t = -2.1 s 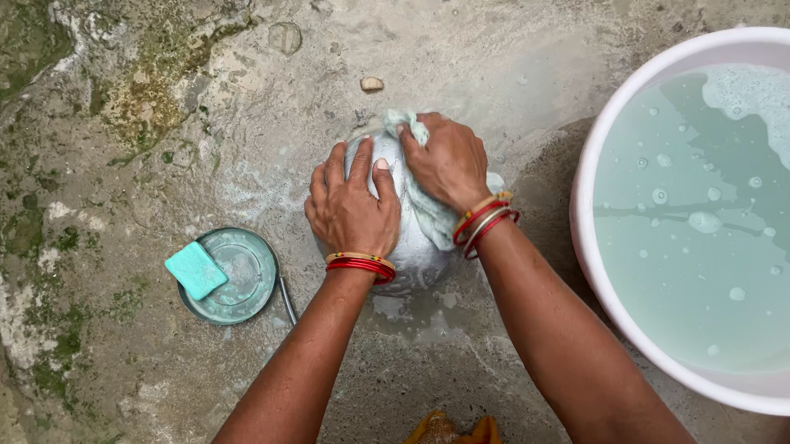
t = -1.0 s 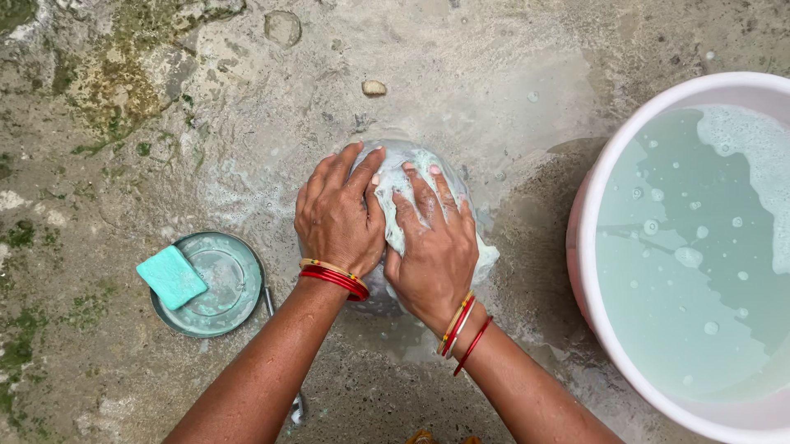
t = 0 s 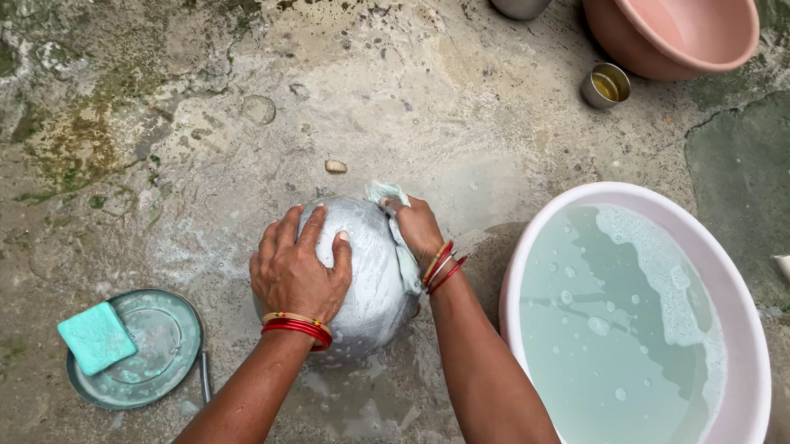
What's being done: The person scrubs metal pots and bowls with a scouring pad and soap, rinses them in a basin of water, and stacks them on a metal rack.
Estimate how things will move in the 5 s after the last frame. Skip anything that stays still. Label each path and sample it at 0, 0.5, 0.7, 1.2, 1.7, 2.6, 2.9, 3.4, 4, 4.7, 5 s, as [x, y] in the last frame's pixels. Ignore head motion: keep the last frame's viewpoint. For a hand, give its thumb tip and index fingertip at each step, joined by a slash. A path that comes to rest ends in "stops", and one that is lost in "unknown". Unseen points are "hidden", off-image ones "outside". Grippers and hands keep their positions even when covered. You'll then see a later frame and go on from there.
round aluminium pot: [343, 281] [318, 321] [330, 314] [337, 328] [329, 321] [360, 343] [373, 315] [363, 329] [365, 354] [331, 367] [339, 369]
pale green mesh scrubbing cloth: [399, 234] [388, 334] [375, 299] [375, 259] [368, 270] [449, 314] [436, 349] [381, 246] [402, 263] [432, 300] [448, 293]
left hand: [340, 241]/[319, 213] [330, 257]/[291, 239] [325, 256]/[312, 231] [330, 278]/[328, 254] [324, 269]/[312, 241] [275, 292]/[274, 304] [308, 253]/[313, 269] [285, 294]/[296, 317] [288, 324]/[302, 348] [361, 426]/[369, 316] [356, 437]/[385, 273]
right hand: [386, 201]/[380, 216] [398, 313]/[401, 292] [347, 261]/[359, 240] [353, 231]/[362, 252] [352, 235]/[359, 225] [458, 293]/[445, 290] [433, 342]/[435, 306] [349, 199]/[355, 180] [376, 218]/[384, 208] [475, 281]/[476, 259] [493, 285]/[483, 264]

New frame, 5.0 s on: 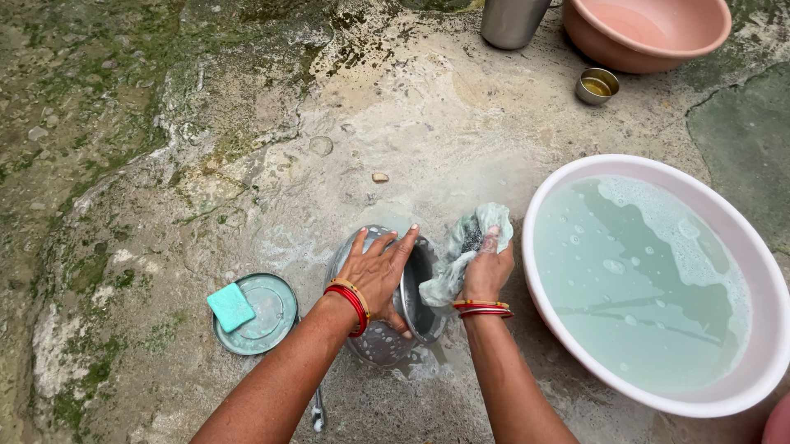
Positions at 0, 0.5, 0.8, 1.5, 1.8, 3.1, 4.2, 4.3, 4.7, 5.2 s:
round aluminium pot: [388, 296] [402, 275] [422, 267] [395, 295] [390, 293] [400, 289] [421, 264] [425, 266] [428, 279] [400, 265]
pale green mesh scrubbing cloth: [467, 253] [448, 269] [439, 278] [420, 295] [478, 231] [467, 226] stops
steel wool scourer: [472, 237] hidden hidden hidden [455, 285] [485, 288] hidden hidden hidden hidden
left hand: [404, 345]/[412, 228] [406, 352]/[466, 257] [443, 312]/[492, 276] [395, 355]/[419, 249] [395, 351]/[416, 242] [412, 353]/[430, 246] [450, 286]/[467, 282] [441, 283]/[454, 284] [474, 281]/[474, 273] [430, 275]/[443, 281]
right hand: [492, 231]/[487, 223] [388, 333]/[373, 321] [400, 342]/[384, 326] [425, 292]/[419, 269] [490, 210]/[502, 206] [479, 289]/[477, 277] [439, 321]/[433, 304] [415, 338]/[415, 324] [422, 340]/[418, 322] [384, 376]/[379, 358]

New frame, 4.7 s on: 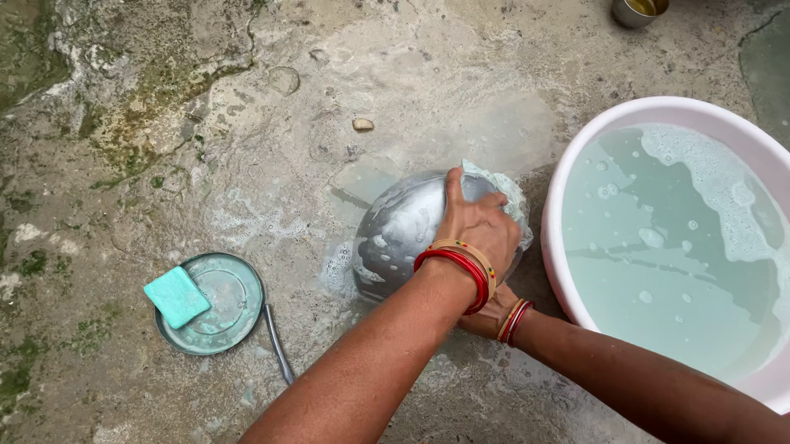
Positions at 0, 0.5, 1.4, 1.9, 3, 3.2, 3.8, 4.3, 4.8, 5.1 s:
round aluminium pot: [426, 241] [390, 227] [410, 251] [418, 275] [420, 248] [391, 250] [400, 276] [426, 275] [418, 280] [399, 262]
left hand: [488, 247]/[488, 235] [433, 243]/[450, 253] [428, 248]/[447, 263] [422, 290]/[442, 264] [412, 280]/[434, 250] [417, 270]/[443, 253] [410, 271]/[422, 261] [488, 272]/[496, 247] [465, 313]/[483, 305] [371, 419]/[385, 337]
right hand: [412, 304]/[407, 281] [366, 346]/[360, 324] [338, 342]/[341, 315] [406, 352]/[397, 333] [382, 311]/[391, 312] [362, 328]/[366, 305] [436, 339]/[405, 322] [446, 292]/[433, 274] [385, 324]/[372, 313] [400, 294]/[402, 276]

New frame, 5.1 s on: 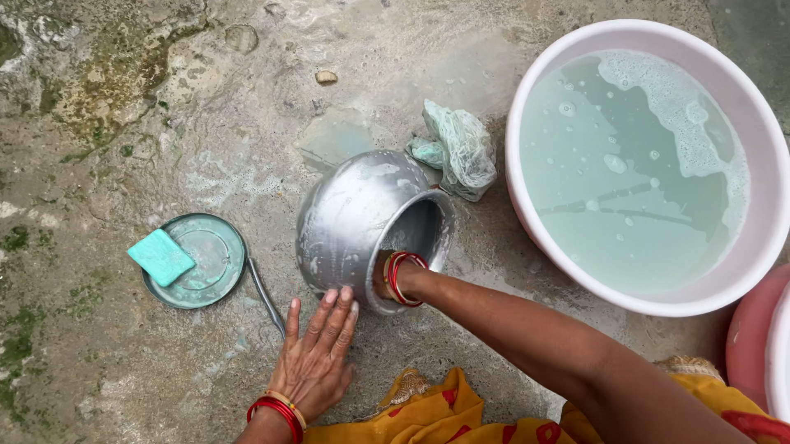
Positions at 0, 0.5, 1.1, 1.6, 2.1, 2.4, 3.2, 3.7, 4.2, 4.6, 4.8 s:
round aluminium pot: [374, 232] [398, 228] [401, 234] [409, 216] [408, 213] [413, 232] [392, 286] [391, 275] [398, 271] [399, 262] [403, 245]
left hand: [361, 366]/[364, 293] [408, 298]/[425, 177] [410, 309]/[392, 186] [407, 291]/[411, 160] [411, 281]/[428, 154] [418, 311]/[435, 196] [396, 350]/[396, 219] [385, 349]/[398, 216] [389, 340]/[399, 208] [390, 337]/[405, 206] [396, 311]/[412, 181]
right hand: [378, 261]/[379, 245] [394, 222]/[394, 205] [356, 274]/[356, 256] [369, 248]/[371, 224] [372, 284]/[361, 249] [335, 289]/[327, 289] [342, 280]/[340, 275] [313, 357]/[297, 327] [324, 333]/[312, 297] [336, 341]/[325, 301] [350, 310]/[331, 272]

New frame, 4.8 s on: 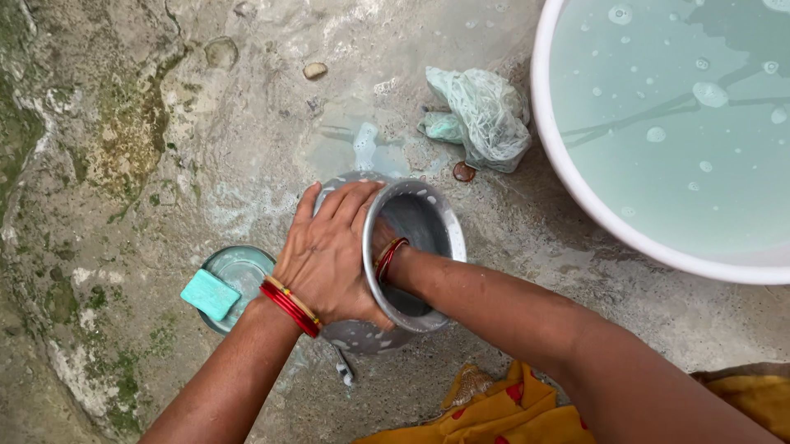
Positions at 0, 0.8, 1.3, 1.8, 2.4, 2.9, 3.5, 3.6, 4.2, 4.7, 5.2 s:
round aluminium pot: [383, 261] [374, 282] [377, 281] [382, 280] [379, 259] [388, 268] [420, 238] [397, 265] [395, 221] [402, 236] [403, 239]
left hand: [390, 335]/[378, 188] [394, 355]/[392, 208] [395, 346]/[380, 204] [404, 356]/[384, 214] [388, 364]/[368, 214] [413, 357]/[400, 210] [423, 297]/[416, 219] [416, 285]/[395, 232] [400, 286]/[390, 184] [416, 319]/[410, 170] [422, 321]/[410, 182]
right hand: [371, 322]/[346, 285] [357, 296]/[359, 251] [352, 312]/[341, 264] [363, 333]/[349, 284] [361, 302]/[354, 272] [398, 314]/[379, 271] [415, 285]/[395, 254] [407, 319]/[389, 287] [394, 292]/[381, 255] [373, 292]/[363, 254] [393, 283]/[381, 252]

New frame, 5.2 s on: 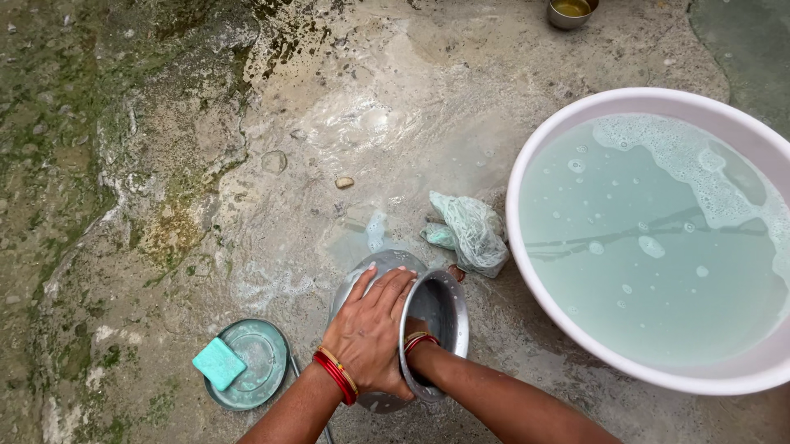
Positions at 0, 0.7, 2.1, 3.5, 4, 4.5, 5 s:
round aluminium pot: [399, 331] [419, 373] [461, 329] [385, 344] [236, 349] outside [97, 419]
pale green mesh scrubbing cloth: [468, 233] [468, 233] [468, 233] [468, 233] [419, 216] [217, 323] [326, 257]
steel wool scourer: hidden hidden hidden [415, 381] [362, 316] [362, 316] hidden
left hand: [411, 410]/[409, 282] [394, 407]/[373, 359] [486, 396]/[494, 267] [399, 399]/[388, 279] [247, 360]/[192, 382] outside [162, 434]/[92, 440]
right hand: [383, 373]/[374, 341] [417, 384]/[409, 355] [452, 329]/[455, 298] [426, 380]/[423, 374] [403, 244]/[410, 204] [246, 328]/[219, 326] [325, 259]/[308, 242]

